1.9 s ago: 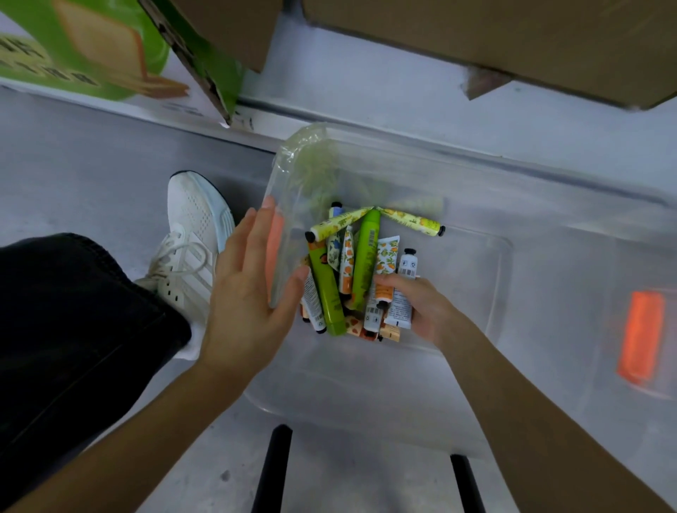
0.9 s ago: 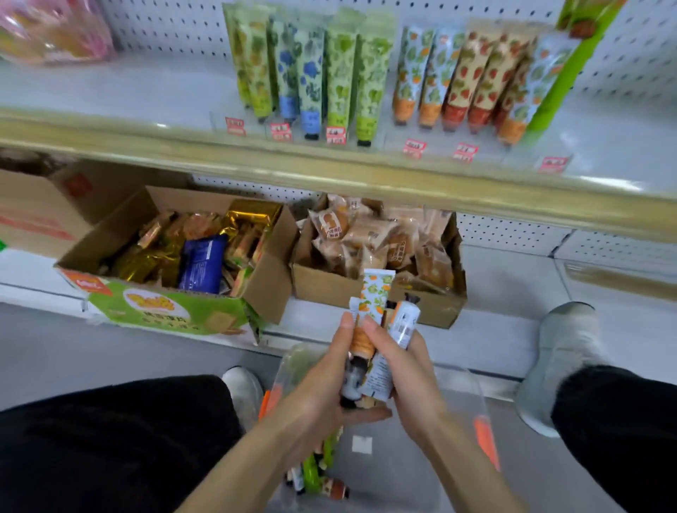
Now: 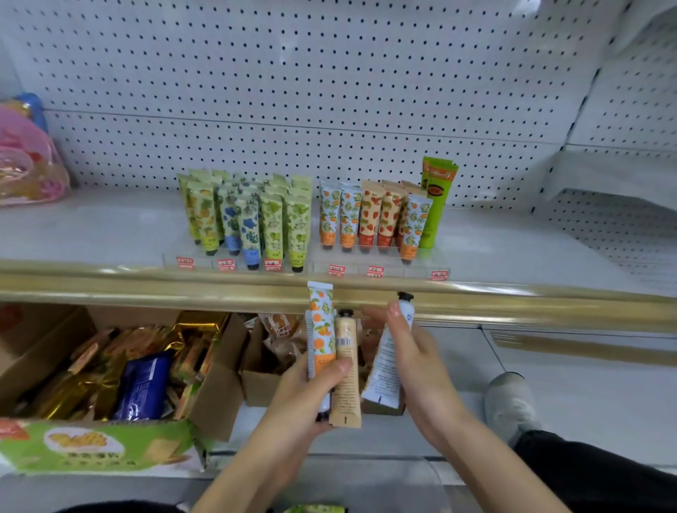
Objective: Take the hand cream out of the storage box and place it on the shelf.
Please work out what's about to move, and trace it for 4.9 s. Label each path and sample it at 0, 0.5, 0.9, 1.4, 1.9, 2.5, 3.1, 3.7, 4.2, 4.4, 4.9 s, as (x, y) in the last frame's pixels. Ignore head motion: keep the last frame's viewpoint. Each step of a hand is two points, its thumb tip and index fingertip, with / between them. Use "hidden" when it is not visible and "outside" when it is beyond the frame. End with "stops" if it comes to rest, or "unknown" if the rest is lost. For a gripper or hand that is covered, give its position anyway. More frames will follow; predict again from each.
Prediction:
light blue orange-print hand cream tube: (389, 354) (446, 263) (443, 204) (421, 227) (427, 214) (426, 215) (430, 224) (417, 235) (417, 235) (411, 234) (411, 234)
beige strawberry hand cream tube: (345, 370) (350, 288) (351, 259) (352, 267) (348, 264) (345, 262) (344, 269) (343, 268) (342, 269) (343, 271) (326, 280)
light blue orange-print hand cream tube: (322, 338) (335, 265) (337, 242) (337, 252) (331, 251) (327, 248) (329, 256) (328, 255) (328, 255) (329, 256) (318, 265)
light blue orange-print hand cream tube: (312, 360) (320, 274) (324, 254) (325, 258) (318, 258) (315, 255) (316, 261) (315, 259) (315, 261) (316, 263) (305, 269)
left hand: (353, 362)/(354, 350) (358, 301)/(352, 280) (361, 282)/(355, 258) (355, 289)/(358, 269) (350, 286)/(352, 267) (352, 286)/(348, 266) (361, 298)/(347, 270) (350, 290)/(348, 271) (350, 292)/(347, 271) (353, 295)/(348, 272) (340, 306)/(344, 285)
right hand: (385, 304)/(354, 313) (432, 290)/(408, 268) (437, 214)/(445, 205) (422, 227)/(420, 218) (432, 211)/(426, 204) (422, 214)/(415, 210) (436, 211)/(433, 211) (424, 224)/(424, 223) (425, 224)/(430, 221) (449, 203)/(463, 200) (332, 269)/(330, 277)

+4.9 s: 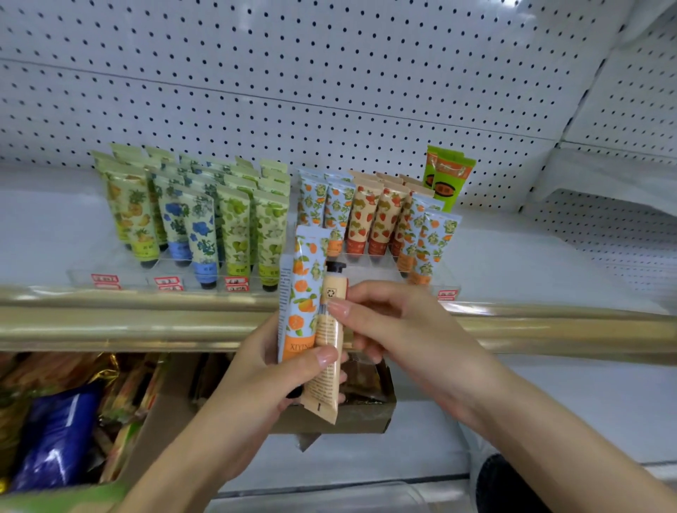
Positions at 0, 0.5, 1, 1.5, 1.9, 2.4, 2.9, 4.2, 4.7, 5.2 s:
beige strawberry hand cream tube: (327, 344) (421, 280) (396, 180) (380, 222) (386, 230) (349, 246) stops
light blue orange-print hand cream tube: (304, 298) (282, 297) (296, 303) (289, 294) (289, 287) (301, 288) (301, 260) (304, 231) (306, 226) (306, 226)
light blue orange-print hand cream tube: (285, 304) (240, 298) (242, 300) (232, 296) (229, 296) (247, 299) (234, 306) (226, 307) (259, 301) (301, 289)
left hand: (340, 368)/(339, 322) (307, 345)/(285, 329) (296, 340)/(289, 324) (276, 311)/(282, 316) (269, 306)/(278, 318) (283, 311)/(297, 314) (241, 290)/(283, 309) (234, 312)/(258, 286) (252, 298)/(278, 285) (293, 309)/(286, 293)
right hand: (324, 305)/(321, 313) (392, 243)/(398, 287) (403, 177)/(420, 164) (383, 205)/(402, 192) (387, 216)/(408, 199) (365, 183)/(371, 179) (323, 233)/(335, 236) (305, 210)/(319, 204) (308, 224)/(315, 221) (309, 282)/(320, 275)

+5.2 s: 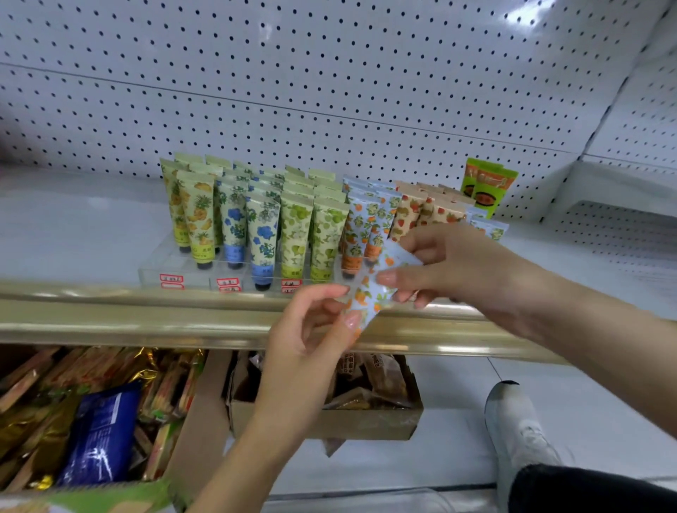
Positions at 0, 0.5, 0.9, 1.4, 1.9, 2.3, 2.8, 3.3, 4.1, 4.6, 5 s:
light blue orange-print hand cream tube: (372, 290) (403, 223) (388, 237) (385, 237) (380, 235) stops
large bright green tube: hidden hidden hidden hidden outside outside outside outside outside outside (414, 477)
light blue orange-print hand cream tube: hidden hidden hidden hidden outside outside outside outside outside outside (375, 477)
beige strawberry hand cream tube: hidden hidden hidden hidden hidden hidden hidden outside outside outside (361, 488)
left hand: (361, 309)/(356, 293) (390, 351)/(365, 295) (396, 338)/(363, 291) (393, 334)/(362, 290) (391, 415)/(357, 350) outside outside outside outside outside (389, 505)/outside
right hand: (377, 284)/(385, 277) (406, 202)/(414, 195) (387, 221)/(393, 207) (389, 224)/(397, 209) (409, 360)/(399, 302) outside/(346, 490) outside outside outside outside/(309, 512) (394, 462)/(348, 463)

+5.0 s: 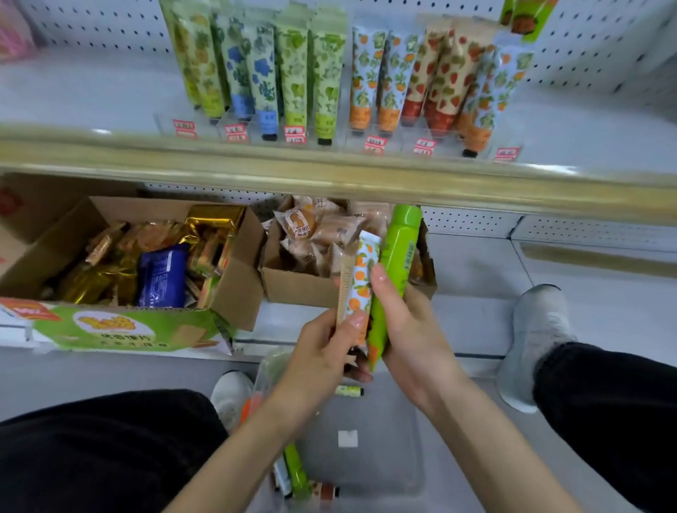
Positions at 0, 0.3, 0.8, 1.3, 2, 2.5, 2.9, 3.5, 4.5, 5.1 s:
large bright green tube: (392, 283) (475, 249) (663, 137) (669, 32) outside outside (555, 1) outside stops
light blue orange-print hand cream tube: (362, 288) (392, 230) (449, 132) (435, 113) (438, 114) (427, 118) (422, 116) (423, 108) (396, 47) (369, 86)
beige strawberry hand cream tube: (347, 291) (372, 233) (412, 127) (393, 106) (394, 102) (376, 106) (371, 111) (378, 117) (283, 122) (282, 125)
left hand: (368, 302)/(376, 330) (428, 266)/(404, 271) (468, 169)/(438, 165) (451, 143)/(423, 149) (449, 147)/(422, 153) (433, 137)/(414, 142) (432, 133)/(418, 143) (417, 112)/(434, 131) (294, 110)/(315, 123) (288, 142)/(302, 133)
right hand: (373, 266)/(340, 278) (444, 233)/(419, 252) (612, 185)/(584, 181) (666, 39)/(658, 50) outside outside (555, 3)/outside outside (414, 14)/(422, 17) (370, 54)/(384, 51)

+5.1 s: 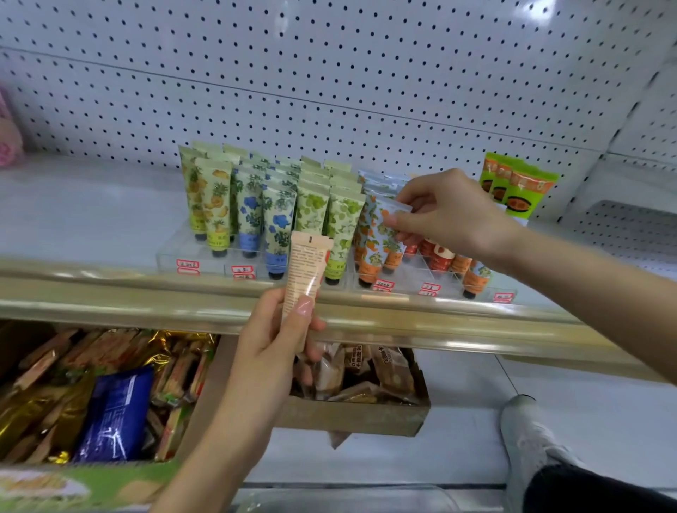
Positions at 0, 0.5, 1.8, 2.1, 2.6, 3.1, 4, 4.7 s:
beige strawberry hand cream tube: (303, 288) (312, 289) (461, 215) (432, 226) (426, 234) (425, 234) hidden hidden
left hand: (305, 300)/(319, 290) (289, 294)/(321, 283) (443, 327)/(409, 284) (435, 324)/(402, 280) (432, 325)/(402, 288) (433, 325)/(403, 289) outside outside
right hand: (382, 217)/(392, 213) (379, 218)/(389, 208) (476, 176)/(483, 176) (439, 191)/(451, 193) (432, 201)/(446, 202) (433, 208)/(447, 202) outside/(369, 481) outside

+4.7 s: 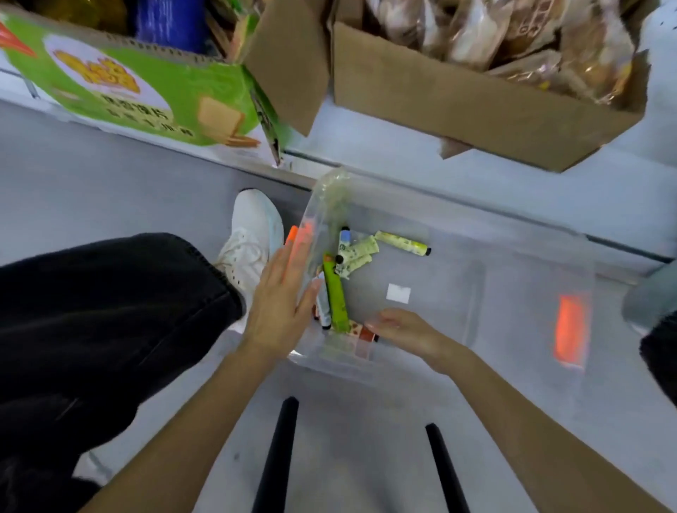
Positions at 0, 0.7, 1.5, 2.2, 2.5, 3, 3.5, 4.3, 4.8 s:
large bright green tube: (335, 294) (333, 291) (343, 287) (365, 283) (393, 283) (550, 132) outside outside hidden
light blue hand cream tube: (323, 301) (323, 301) (330, 289) (352, 285) (376, 287) (481, 167) (579, 133) outside hidden
beige strawberry hand cream tube: hidden hidden (317, 288) (339, 278) (357, 281) (414, 158) (485, 115) outside hidden
left hand: (320, 272)/(311, 226) (307, 268)/(304, 231) (307, 270)/(304, 233) (306, 269)/(302, 232) (307, 267)/(306, 228) (480, 78)/(494, 135) (625, 37)/(630, 80) outside unknown
right hand: (368, 325)/(376, 321) (317, 311)/(317, 298) (314, 299)/(318, 293) (334, 294)/(336, 287) (353, 300)/(352, 287) (392, 223)/(391, 176) (506, 143)/(456, 137) outside unknown

